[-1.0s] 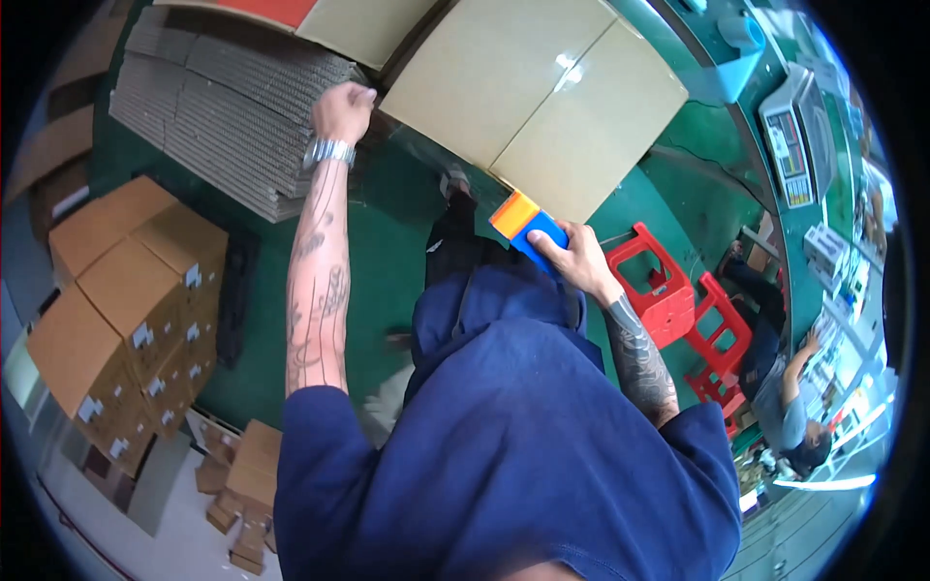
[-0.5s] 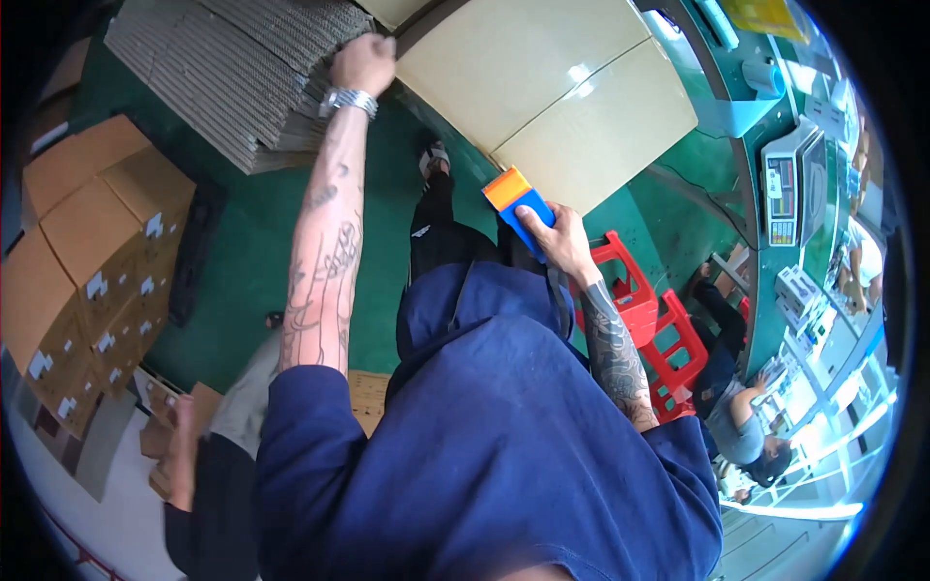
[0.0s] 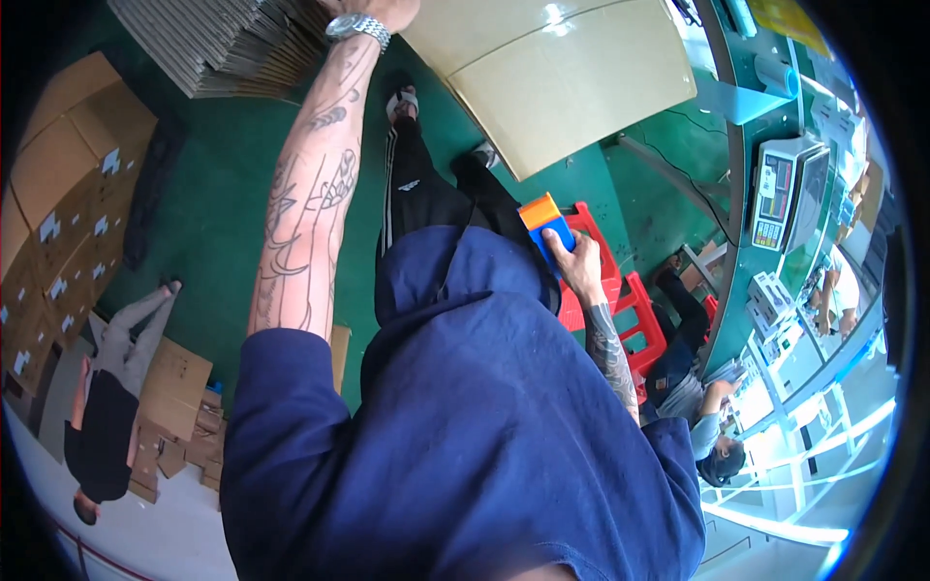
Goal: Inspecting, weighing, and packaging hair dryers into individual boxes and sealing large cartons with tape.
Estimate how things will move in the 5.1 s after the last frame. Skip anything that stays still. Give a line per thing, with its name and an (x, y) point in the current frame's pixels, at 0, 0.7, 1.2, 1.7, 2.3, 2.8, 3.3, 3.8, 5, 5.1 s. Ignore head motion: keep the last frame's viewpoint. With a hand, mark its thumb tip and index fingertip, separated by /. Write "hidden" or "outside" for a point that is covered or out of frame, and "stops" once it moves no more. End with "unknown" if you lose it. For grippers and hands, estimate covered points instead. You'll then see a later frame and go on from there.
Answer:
blue and orange tape dispenser: (548, 229) (647, 283) (751, 268) hidden hidden (792, 265) stops
black marker pen: hidden hidden (767, 62) (767, 62) (786, 74) (770, 107) (764, 98) (816, 116) (798, 134) (795, 131)
large white label: hidden hidden hidden hidden hidden hidden hidden (790, 108) (629, 15) (627, 14)
thin blue label roll with trailing backing strip: (776, 77) (776, 77) (776, 77) (776, 77) (776, 77) (787, 82) (777, 79) (776, 74) (822, 107) (822, 107)
left hand: outside outside (442, 143)/(421, 139) (435, 195)/(425, 179) (721, 112)/(711, 83) (752, 105)/(754, 98) (745, 100)/(746, 93) (732, 86)/(733, 77) outside outside
right hand: (544, 231)/(554, 247) (651, 282)/(636, 283) (742, 266)/(738, 272) (803, 111)/(799, 109) (802, 72)/(795, 73) (774, 114)/(773, 106) (765, 105)/(763, 100) (810, 117)/(805, 127) (796, 135)/(794, 132) (794, 133)/(791, 130)

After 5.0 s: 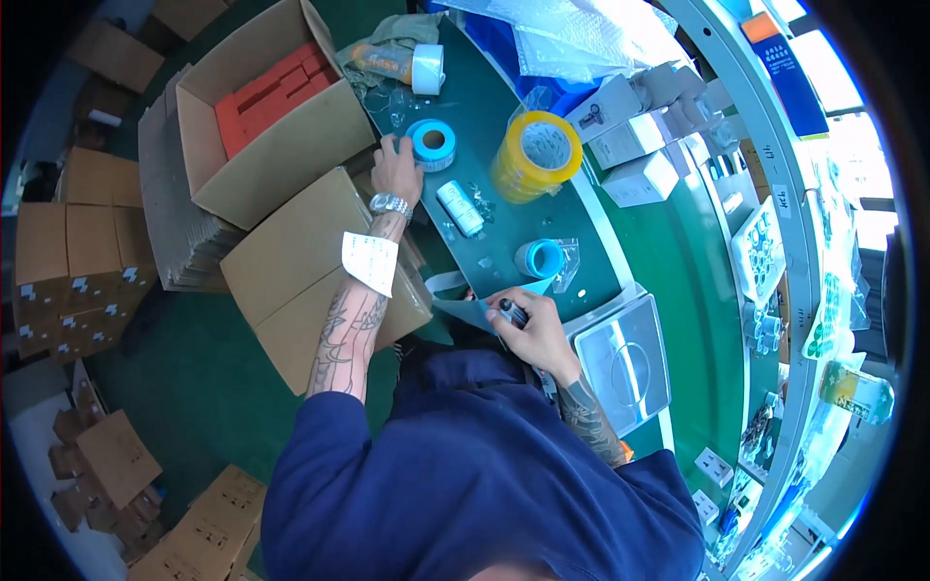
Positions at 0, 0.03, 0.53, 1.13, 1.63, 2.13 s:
black marker pen: (513, 312) (509, 310) (476, 233) (461, 166) (457, 169) (504, 211)
large white label: (369, 263) (367, 263) (344, 284) (361, 268) (365, 272) (302, 325)
blue roll of small white labels: (432, 144) (431, 142) (433, 141) (425, 141) (421, 151) (450, 150)
small white label: hidden hidden hidden hidden (438, 172) (478, 183)
left hand: (413, 164)/(410, 147) (412, 166)/(409, 149) (427, 178)/(426, 171) (437, 164)/(444, 156) (429, 172)/(438, 163) (381, 183)/(375, 164)
right hand: (498, 316)/(499, 314) (495, 316)/(495, 313) (461, 245)/(459, 240) (464, 172)/(460, 161) (459, 177)/(451, 167) (487, 202)/(495, 189)

